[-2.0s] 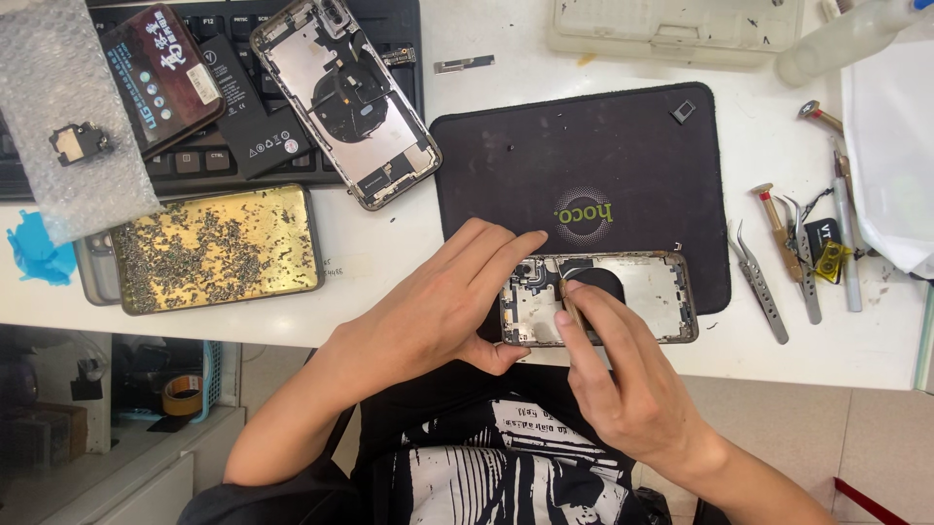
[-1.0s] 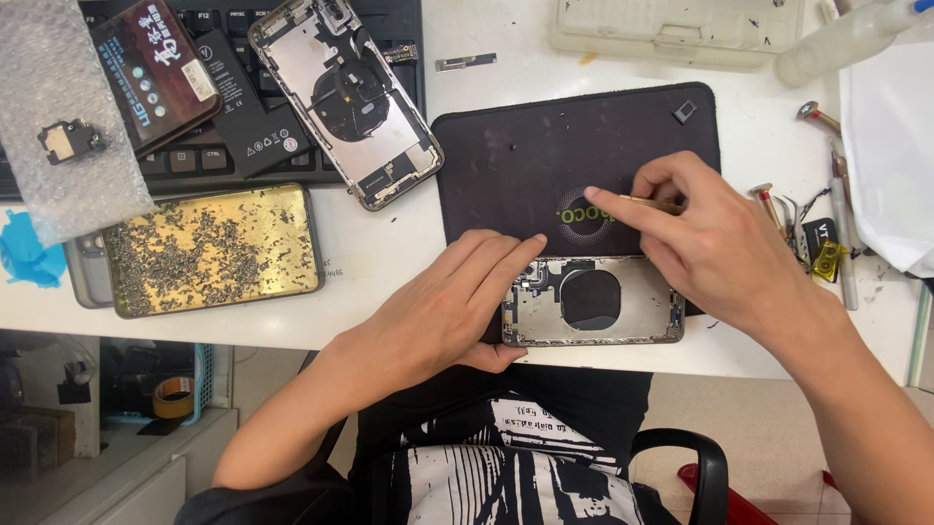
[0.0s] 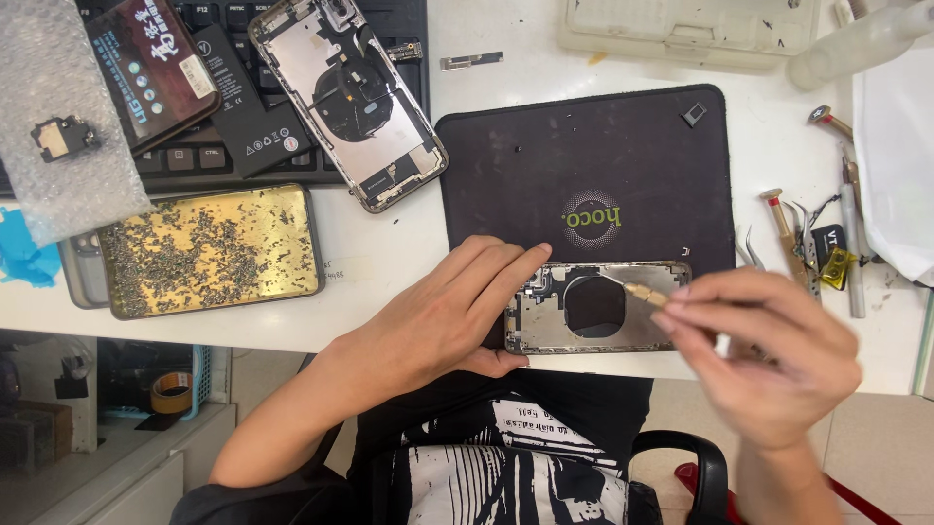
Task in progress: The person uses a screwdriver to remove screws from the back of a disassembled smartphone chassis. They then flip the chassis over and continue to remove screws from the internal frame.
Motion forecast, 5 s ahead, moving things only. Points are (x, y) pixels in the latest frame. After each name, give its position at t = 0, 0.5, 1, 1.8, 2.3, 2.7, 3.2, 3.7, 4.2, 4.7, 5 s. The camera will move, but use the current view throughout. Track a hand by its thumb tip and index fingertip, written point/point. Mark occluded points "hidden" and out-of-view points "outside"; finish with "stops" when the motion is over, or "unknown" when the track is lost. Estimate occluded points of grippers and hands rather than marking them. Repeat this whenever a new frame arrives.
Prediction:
gold-handled precision screwdriver tool: (683, 311) (623, 327) (584, 321) (576, 314) (573, 308) (570, 307) (568, 324) (572, 330) (574, 321) stops
left hand: (513, 377)/(541, 250) (517, 373)/(541, 281) (518, 374)/(540, 282) (521, 370)/(536, 284) (517, 372)/(534, 285) (521, 365)/(530, 285) (522, 366)/(532, 284) (520, 369)/(530, 280) (524, 374)/(528, 254) (529, 369)/(522, 235) (529, 360)/(518, 240)
right hand: (666, 308)/(684, 297) (611, 330)/(649, 309) (583, 337)/(595, 331) (591, 330)/(583, 325) (587, 328)/(578, 319) (582, 337)/(572, 321) (550, 341)/(556, 311) (557, 335)/(550, 305) (567, 323)/(560, 298) (563, 324)/(552, 294) (569, 326)/(551, 292)

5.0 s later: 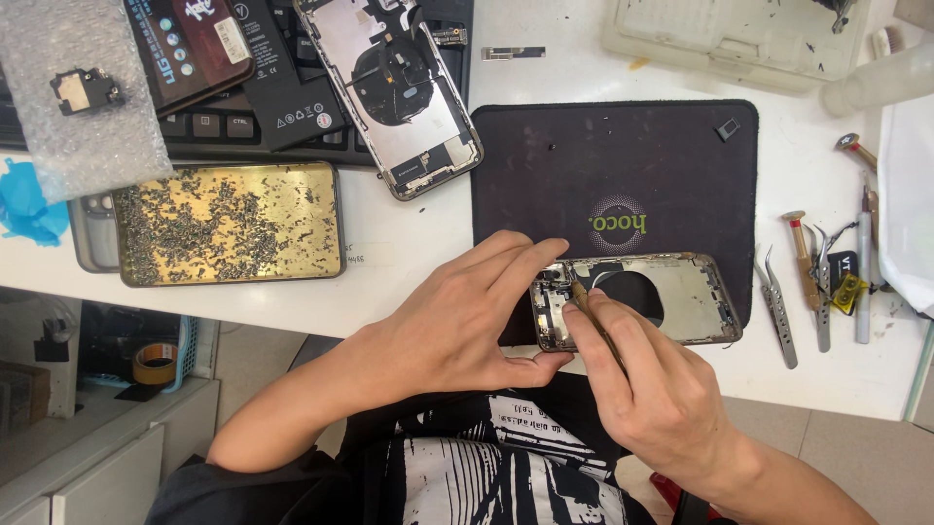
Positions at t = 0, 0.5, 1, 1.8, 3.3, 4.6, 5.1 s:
empty phone chassis with round cutout: (633, 302) (630, 302) (631, 307) (628, 309) (628, 308) (615, 309) (619, 314)
gold-handled precision screwdriver tool: (597, 327) (594, 332) (597, 333) (594, 340) (594, 341) (621, 322) (678, 283)
left hand: (555, 364)/(556, 243) (555, 364)/(552, 248) (553, 366)/(551, 252) (545, 363)/(552, 256) (546, 364)/(554, 261) (535, 366)/(562, 260) (543, 365)/(570, 268)
right hand: (594, 333)/(582, 298) (582, 337)/(572, 303) (583, 341)/(577, 306) (576, 344)/(561, 309) (577, 338)/(566, 310) (624, 365)/(626, 343) (687, 281)/(725, 238)

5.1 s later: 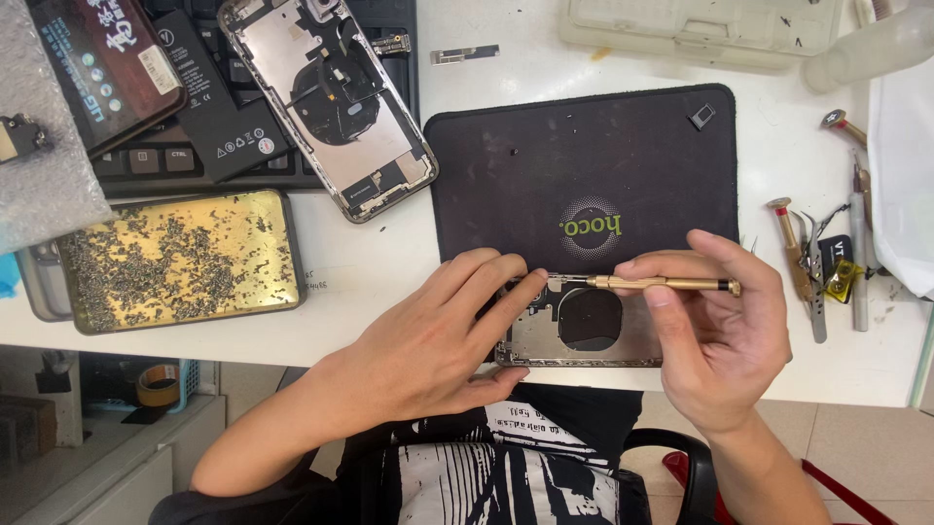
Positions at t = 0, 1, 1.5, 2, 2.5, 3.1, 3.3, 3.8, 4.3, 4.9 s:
gold-handled precision screwdriver tool: (651, 283) (640, 261) (716, 290) (670, 263) (634, 278) (623, 276) (616, 303) (608, 314) (594, 309) (605, 302)
right hand: (660, 280)/(696, 233) (648, 258)/(662, 205) (732, 290)/(746, 218) (701, 225)/(683, 244) (617, 278)/(659, 249) (616, 279)/(637, 280) (607, 310)/(625, 309) (588, 319)/(614, 317) (583, 311)/(591, 292) (583, 307)/(593, 287)

